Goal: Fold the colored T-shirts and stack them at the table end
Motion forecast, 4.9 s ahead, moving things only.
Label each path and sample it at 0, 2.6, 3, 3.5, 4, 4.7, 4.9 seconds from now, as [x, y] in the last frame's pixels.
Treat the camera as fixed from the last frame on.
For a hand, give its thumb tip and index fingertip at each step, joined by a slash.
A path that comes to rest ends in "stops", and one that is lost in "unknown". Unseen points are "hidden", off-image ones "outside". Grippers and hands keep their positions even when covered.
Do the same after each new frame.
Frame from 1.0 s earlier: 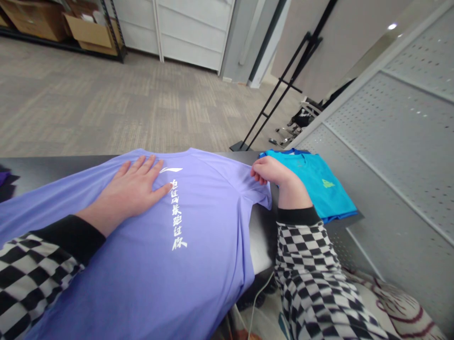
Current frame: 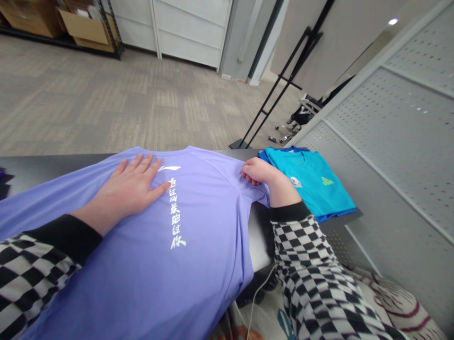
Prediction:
lavender T-shirt with white print: [156, 232] [146, 282] [120, 317] [138, 295] outside [124, 338] outside
left hand: [166, 182]/[160, 158] outside outside outside outside outside outside
right hand: [243, 173]/[243, 177] [206, 333]/[207, 315] outside/[239, 337] [257, 333]/[267, 319] unknown

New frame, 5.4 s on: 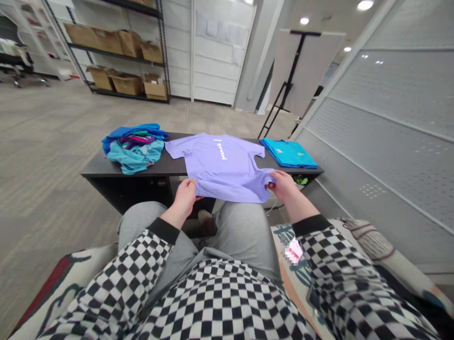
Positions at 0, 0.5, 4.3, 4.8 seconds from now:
lavender T-shirt with white print: [221, 165] [224, 166] [219, 158] [230, 162]
left hand: [197, 178]/[196, 182] [196, 189]/[195, 186] [196, 128]/[196, 127] [233, 134]/[231, 137]
right hand: [266, 171]/[269, 171] [276, 176]/[278, 177] unknown

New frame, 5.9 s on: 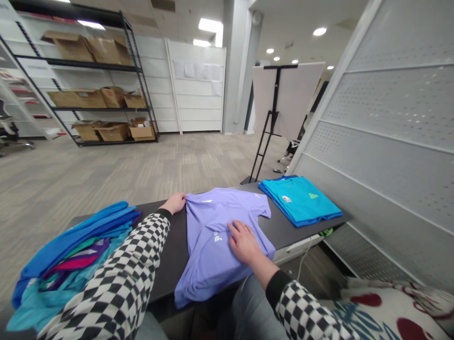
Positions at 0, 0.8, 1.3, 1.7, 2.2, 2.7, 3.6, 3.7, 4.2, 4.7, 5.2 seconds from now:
left hand: [190, 200]/[187, 198] [198, 219]/[197, 208] [194, 216]/[188, 204] [191, 199]/[190, 197] [190, 201]/[185, 192] [183, 267]/[179, 269] [206, 285]/[205, 292] [203, 282]/[201, 292] [185, 240]/[188, 230] stops
right hand: [232, 236]/[227, 223] [232, 237]/[226, 226] [232, 237]/[227, 226] [232, 237]/[227, 226] [232, 238]/[226, 226] [232, 237]/[227, 226] [201, 256]/[208, 273] [198, 262]/[205, 273] [219, 228]/[223, 226] [218, 207]/[223, 205] [224, 198]/[224, 200]

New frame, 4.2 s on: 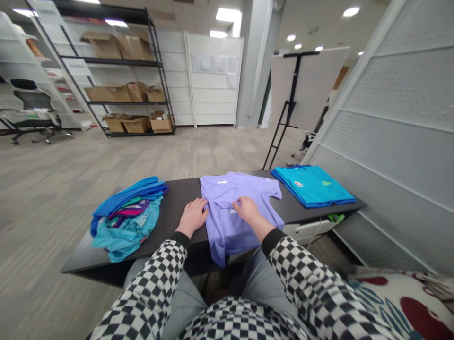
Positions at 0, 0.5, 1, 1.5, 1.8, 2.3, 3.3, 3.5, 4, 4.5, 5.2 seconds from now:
right hand: [234, 202]/[237, 202] [234, 186]/[238, 185] [239, 179]/[239, 182] [229, 192]/[231, 194] [221, 224]/[224, 227] [221, 242]/[228, 249] [228, 246]/[229, 248] [220, 251]/[220, 249] [223, 249]/[222, 248] [221, 245]/[222, 245] [221, 248]/[221, 251]

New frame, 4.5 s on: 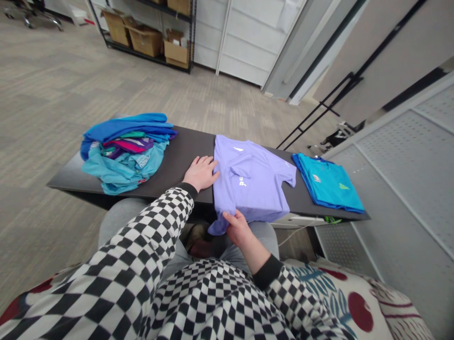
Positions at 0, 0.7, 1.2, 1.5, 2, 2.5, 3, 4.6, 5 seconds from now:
right hand: [223, 213]/[223, 212] [222, 214]/[219, 217] [217, 215]/[216, 213] [216, 214]/[214, 211] [215, 223]/[214, 223] [211, 227]/[214, 226] [246, 175]/[247, 180] [250, 163]/[254, 159] [254, 158]/[257, 158]

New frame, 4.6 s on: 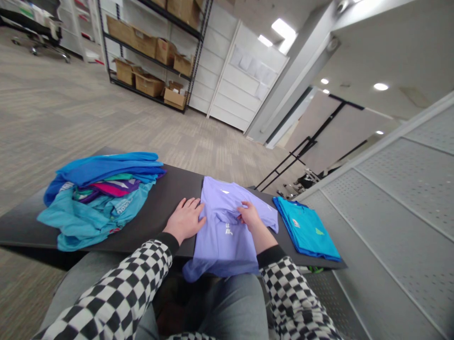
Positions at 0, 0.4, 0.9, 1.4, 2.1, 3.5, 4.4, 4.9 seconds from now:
right hand: [236, 207]/[239, 202] [239, 201]/[242, 201] [233, 213]/[237, 203] [230, 221]/[231, 209] [236, 213]/[234, 210] [238, 227]/[229, 220] [229, 209]/[234, 199] [278, 210]/[277, 210]

